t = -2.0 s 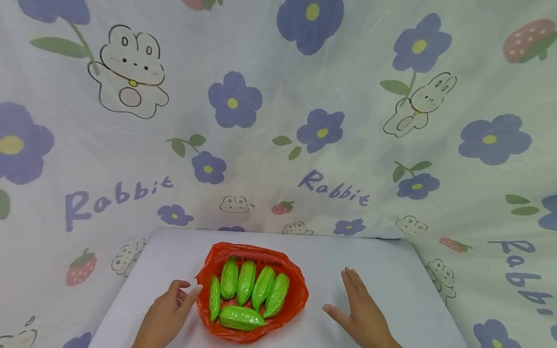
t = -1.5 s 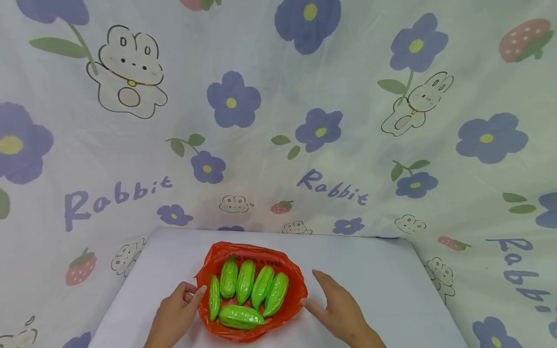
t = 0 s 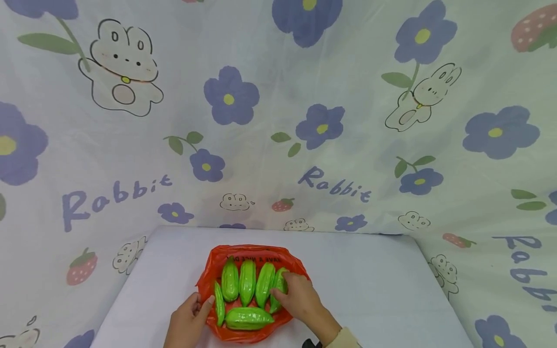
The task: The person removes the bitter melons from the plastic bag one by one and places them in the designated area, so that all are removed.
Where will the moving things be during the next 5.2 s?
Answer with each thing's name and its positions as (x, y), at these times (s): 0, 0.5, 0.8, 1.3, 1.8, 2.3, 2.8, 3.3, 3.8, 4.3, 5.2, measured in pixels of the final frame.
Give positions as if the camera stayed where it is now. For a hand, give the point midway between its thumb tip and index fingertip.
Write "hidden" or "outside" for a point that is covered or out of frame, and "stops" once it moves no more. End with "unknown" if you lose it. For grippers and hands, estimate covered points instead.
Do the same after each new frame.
green bitter melon: (278, 288) (280, 287) (279, 287) (279, 286) (279, 286) (281, 286) (281, 284) (282, 285) (284, 285) (293, 283) (319, 285)
right hand: (265, 291) (269, 290) (269, 289) (269, 287) (270, 288) (272, 288) (273, 289) (273, 289) (274, 287) (284, 286) (312, 288)

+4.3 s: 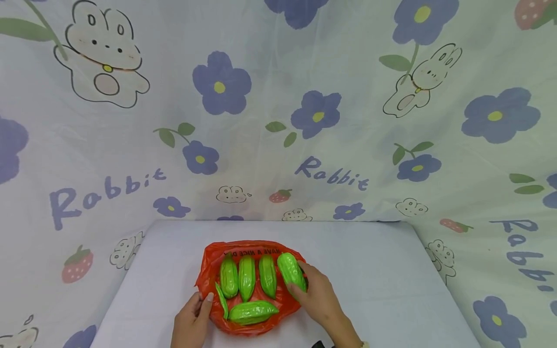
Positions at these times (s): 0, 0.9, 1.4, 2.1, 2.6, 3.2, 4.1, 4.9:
green bitter melon: (292, 274) (318, 274) (331, 273) (339, 274) stops
right hand: (283, 276) (311, 277) (324, 277) (333, 279) stops

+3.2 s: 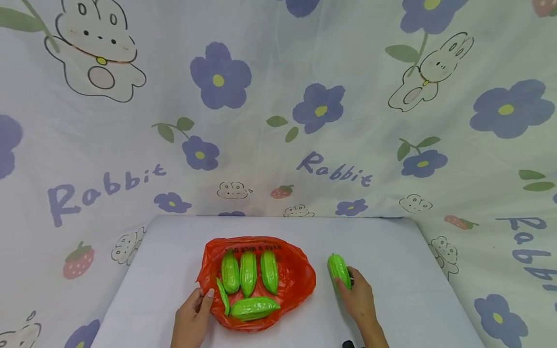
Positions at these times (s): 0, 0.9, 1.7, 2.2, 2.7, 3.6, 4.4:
right hand: (335, 276) (332, 276) (334, 276) (336, 275) (326, 266) (268, 274) (257, 273)

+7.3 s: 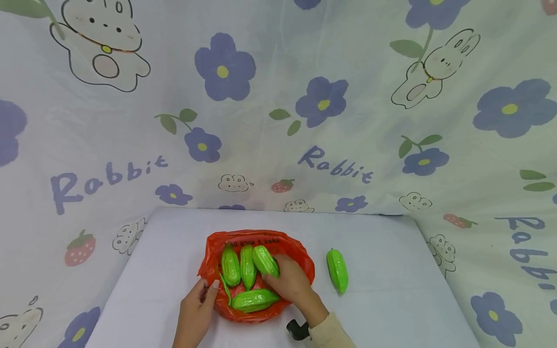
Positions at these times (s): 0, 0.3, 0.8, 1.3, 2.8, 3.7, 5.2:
green bitter melon: (266, 262) (267, 263) (272, 266) (289, 268) (345, 270) (359, 269) (356, 267)
right hand: (257, 270) (256, 269) (263, 271) (279, 273) (340, 278) (354, 276) (353, 275)

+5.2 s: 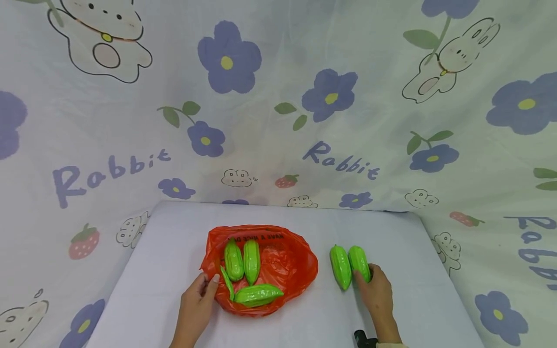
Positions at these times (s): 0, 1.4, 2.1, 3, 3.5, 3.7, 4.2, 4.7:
right hand: (356, 272) (356, 272) (355, 271) (362, 269) (361, 262) (357, 258) (339, 257) (309, 260)

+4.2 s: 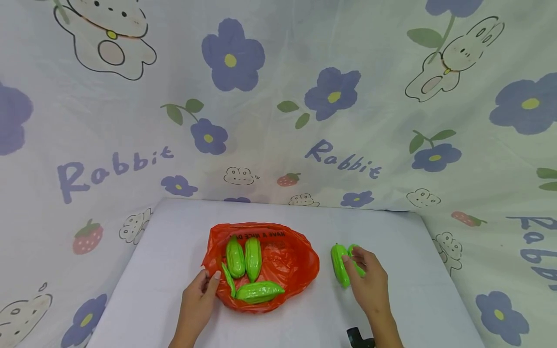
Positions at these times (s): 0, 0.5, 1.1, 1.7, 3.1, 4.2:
right hand: (340, 255) (311, 258) (282, 265) (259, 279) (256, 294) (259, 298)

